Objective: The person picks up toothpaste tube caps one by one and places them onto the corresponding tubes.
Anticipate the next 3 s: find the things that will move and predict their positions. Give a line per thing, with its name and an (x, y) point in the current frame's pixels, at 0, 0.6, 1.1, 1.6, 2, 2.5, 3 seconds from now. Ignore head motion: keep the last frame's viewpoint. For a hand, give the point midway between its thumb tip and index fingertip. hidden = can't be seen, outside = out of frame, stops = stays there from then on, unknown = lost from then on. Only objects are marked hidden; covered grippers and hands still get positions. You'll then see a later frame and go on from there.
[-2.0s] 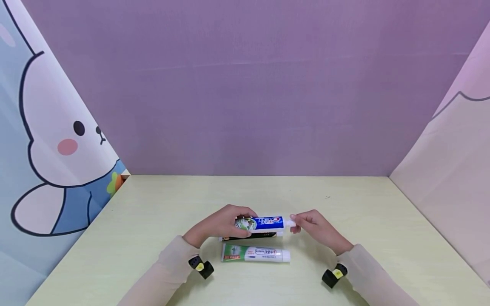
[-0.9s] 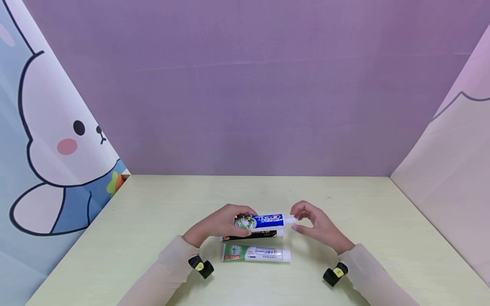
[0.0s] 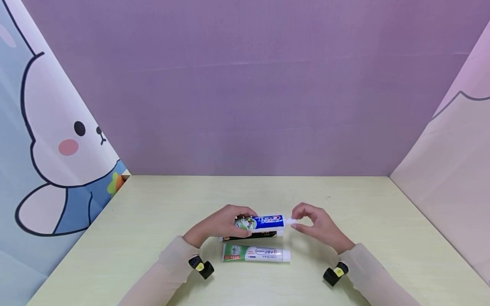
blue and white toothpaste tube: hidden (261, 221) (262, 222) (262, 223) (262, 222) (264, 217) (266, 211)
small white toothpaste cap: hidden (292, 220) (292, 222) (293, 223) (292, 221) (295, 215) (297, 209)

